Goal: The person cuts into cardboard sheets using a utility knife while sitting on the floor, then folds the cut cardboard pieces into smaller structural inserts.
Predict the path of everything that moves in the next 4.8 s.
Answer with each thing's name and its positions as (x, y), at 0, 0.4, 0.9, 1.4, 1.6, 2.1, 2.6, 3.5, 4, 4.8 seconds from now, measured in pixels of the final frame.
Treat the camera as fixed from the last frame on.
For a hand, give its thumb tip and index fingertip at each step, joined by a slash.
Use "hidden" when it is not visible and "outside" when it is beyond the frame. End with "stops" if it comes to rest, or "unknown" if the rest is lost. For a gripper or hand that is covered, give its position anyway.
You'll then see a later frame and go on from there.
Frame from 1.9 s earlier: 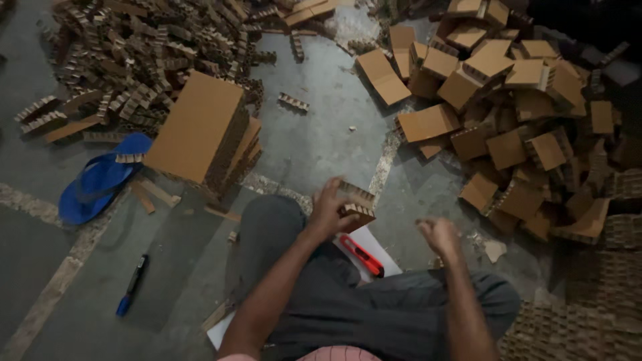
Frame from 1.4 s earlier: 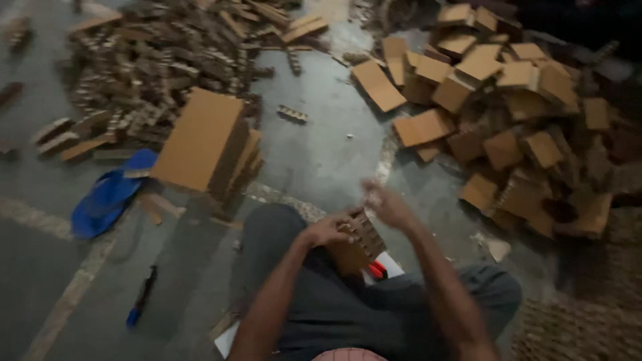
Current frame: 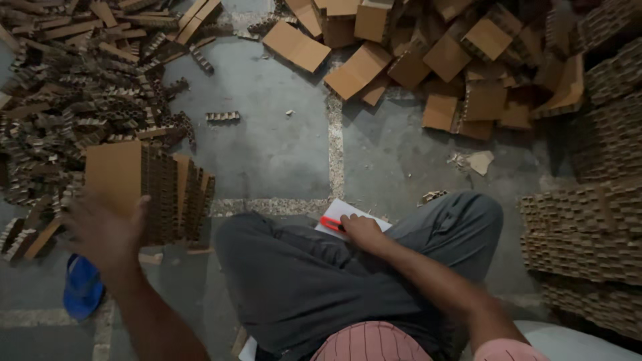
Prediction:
red utility knife: (334, 225) (344, 190) (311, 194) (255, 183) (253, 181) (248, 179) (249, 178) (312, 223) (341, 236) (341, 236)
brown honeycomb cardboard piece: (113, 183) (205, 153) (286, 179) (286, 177) (286, 176) (285, 176) (288, 173) (282, 176) (334, 189) (332, 208)
left hand: (146, 197)/(80, 190) (216, 209)/(167, 170) (290, 198)/(274, 168) (288, 186)/(275, 167) (284, 183)/(274, 166) (296, 190)/(272, 167) (293, 185)/(274, 164) (285, 189)/(267, 167) (327, 201)/(314, 187) (331, 221)/(323, 207)
right hand: (347, 229)/(347, 222) (357, 200)/(359, 192) (342, 201)/(341, 187) (300, 194)/(288, 172) (298, 191)/(287, 170) (293, 190)/(282, 169) (291, 189)/(281, 167) (341, 234)/(330, 214) (339, 186)/(348, 169) (347, 181)/(345, 180)

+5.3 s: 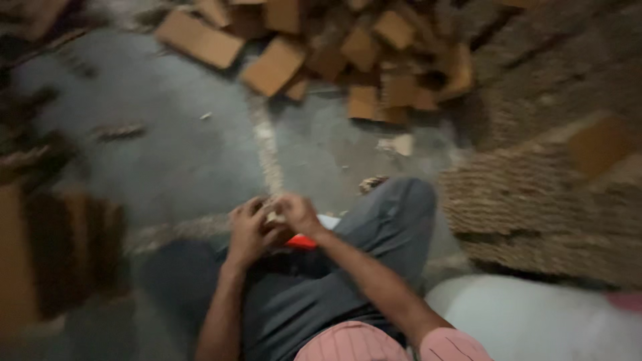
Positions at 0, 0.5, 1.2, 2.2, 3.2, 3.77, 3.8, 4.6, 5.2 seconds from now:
red utility knife: (301, 242) (301, 242) (301, 242) (279, 242) (289, 190) (515, 99) (527, 98) outside outside
brown honeycomb cardboard piece: (274, 221) (261, 201) (282, 217) hidden hidden hidden hidden hidden hidden
brown honeycomb cardboard piece: (14, 261) (14, 261) (14, 261) (14, 261) (228, 186) stops
left hand: (278, 229)/(274, 203) (267, 208)/(251, 199) (264, 227)/(264, 213) (46, 254)/outside (230, 201)/(202, 171) (225, 199)/(207, 177) (225, 198)/(207, 175) (231, 204)/(214, 180) (226, 204)/(208, 179)
right hand: (276, 200)/(274, 203) (300, 159)/(313, 158) (295, 186)/(299, 190) (296, 252)/(293, 237) (300, 202)/(302, 197) (502, 108)/(524, 85) (517, 107)/(542, 84) outside outside

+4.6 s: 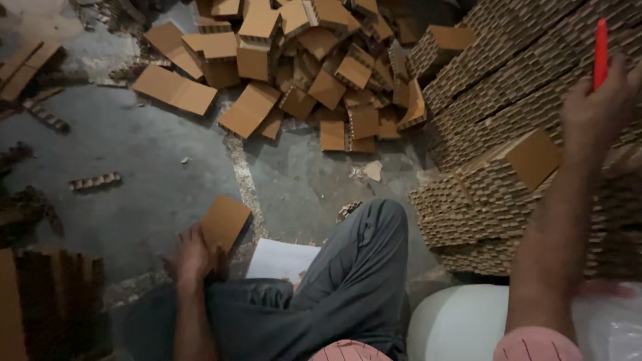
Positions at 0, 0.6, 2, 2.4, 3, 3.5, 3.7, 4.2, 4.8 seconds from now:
red utility knife: (601, 55) outside (270, 239) (270, 235) (265, 222) (249, 222) (226, 238) (183, 236) (180, 236)
brown honeycomb cardboard piece: (220, 231) (217, 228) (223, 222) (223, 218) (220, 222) (206, 229) stops
left hand: (220, 242)/(200, 221) (215, 243)/(194, 221) (217, 232)/(185, 214) (218, 227)/(186, 206) (225, 232)/(202, 219) (217, 242)/(192, 220) (218, 237)/(195, 219) (218, 231)/(196, 218) (221, 232)/(196, 217)
right hand: (595, 85)/(621, 61) (630, 58)/outside (285, 250)/(286, 243) (285, 248)/(287, 240) (281, 235)/(290, 233) (276, 223)/(271, 211) (258, 239)/(249, 217) (231, 236)/(214, 216) (231, 233)/(214, 214)

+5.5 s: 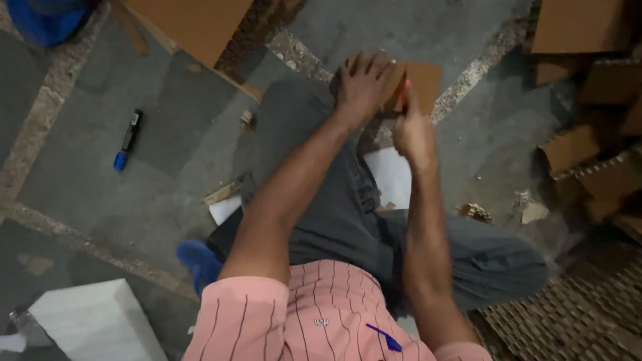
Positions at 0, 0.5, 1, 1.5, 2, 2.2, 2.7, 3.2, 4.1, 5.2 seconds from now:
red utility knife: (405, 92) (388, 169) (398, 194) stops
brown honeycomb cardboard piece: (395, 88) (400, 82) (442, 146) (434, 150) (422, 165) (421, 167) (431, 155) (419, 165) (417, 129) hidden
left hand: (381, 100)/(391, 61) (386, 102)/(391, 59) (421, 169)/(433, 144) (415, 169)/(422, 151) (421, 176)/(431, 153) (409, 190)/(419, 165) (416, 180)/(422, 160) (410, 188)/(419, 168) (407, 144)/(413, 119) (333, 59)/(322, 6)
right hand: (402, 119)/(411, 87) (387, 180)/(397, 159) (450, 151)/(457, 139) (454, 153)/(446, 143) (454, 166)/(444, 153) (443, 161)/(433, 150) (431, 174)/(443, 164) (428, 168)/(427, 161) (493, 155)/(502, 151) (428, 169)/(435, 157)

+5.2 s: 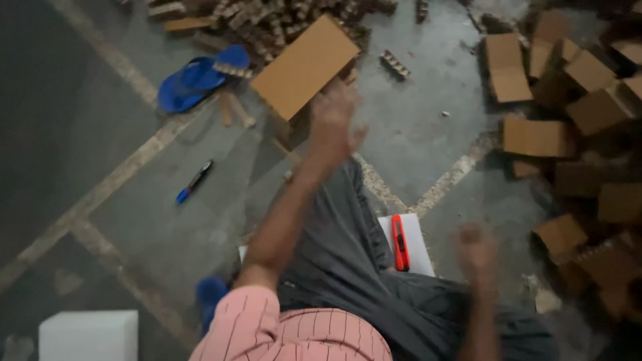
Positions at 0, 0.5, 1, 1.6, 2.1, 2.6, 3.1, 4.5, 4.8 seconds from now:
red utility knife: (400, 243) (414, 221) (451, 217) (414, 151) (411, 146) (407, 141) (403, 217) (427, 248) (427, 248)
brown honeycomb cardboard piece: (305, 66) (359, 58) (403, 155) (404, 154) (407, 155) (406, 155) (402, 157) (440, 218) (445, 219)
left hand: (363, 128)/(358, 97) (345, 107)/(330, 48) (397, 158)/(398, 131) (392, 168)/(400, 137) (395, 162)/(400, 137) (394, 161)/(400, 139) (391, 171)/(398, 135) (435, 231)/(441, 214) (435, 229)/(447, 214)
right hand: (447, 235)/(455, 227) (412, 233)/(420, 228) (441, 229)/(450, 218) (410, 178)/(419, 153) (407, 172)/(416, 148) (409, 158)/(413, 138) (406, 235)/(411, 210) (445, 219)/(454, 215) (483, 215)/(477, 213)

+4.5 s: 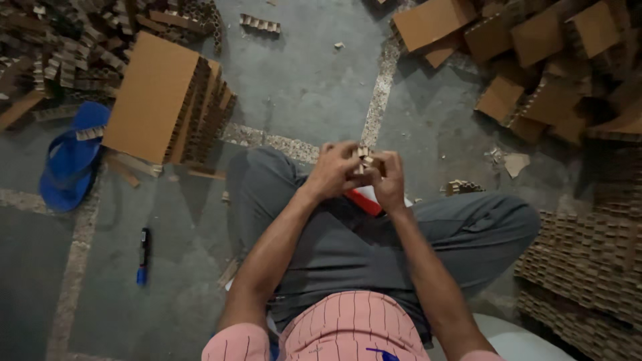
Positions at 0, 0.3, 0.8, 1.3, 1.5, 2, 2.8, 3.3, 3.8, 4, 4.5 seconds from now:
red utility knife: (363, 202) (363, 202) (363, 202) (363, 202) (363, 202) (363, 202) (394, 143) (366, 151) (312, 130) (302, 114) (295, 110)
brown honeycomb cardboard piece: (363, 167) (369, 165) (352, 147) (365, 175) (453, 107) hidden hidden hidden hidden hidden hidden
brown honeycomb cardboard piece: (150, 97) (150, 97) (150, 97) (150, 97) (150, 97) (150, 97) (327, 102) (315, 126) (319, 117) stops
left hand: (365, 182)/(361, 163) (365, 180)/(366, 160) (351, 161)/(342, 146) (344, 187)/(356, 171) (340, 155)/(344, 140) (206, 113)/(161, 85) (327, 133)/(308, 84) (305, 120)/(294, 95) (315, 140)/(307, 107) (315, 130)/(308, 104) (314, 124)/(308, 103)
right hand: (366, 167)/(374, 158) (399, 142)/(395, 141) (396, 62)/(432, 25) (382, 156)/(378, 160) (471, 109)/(471, 111) (373, 178)/(381, 166) (397, 158)/(399, 148) (377, 166)/(377, 153) (339, 152)/(335, 123) (331, 140)/(328, 112) (328, 136)/(324, 109)

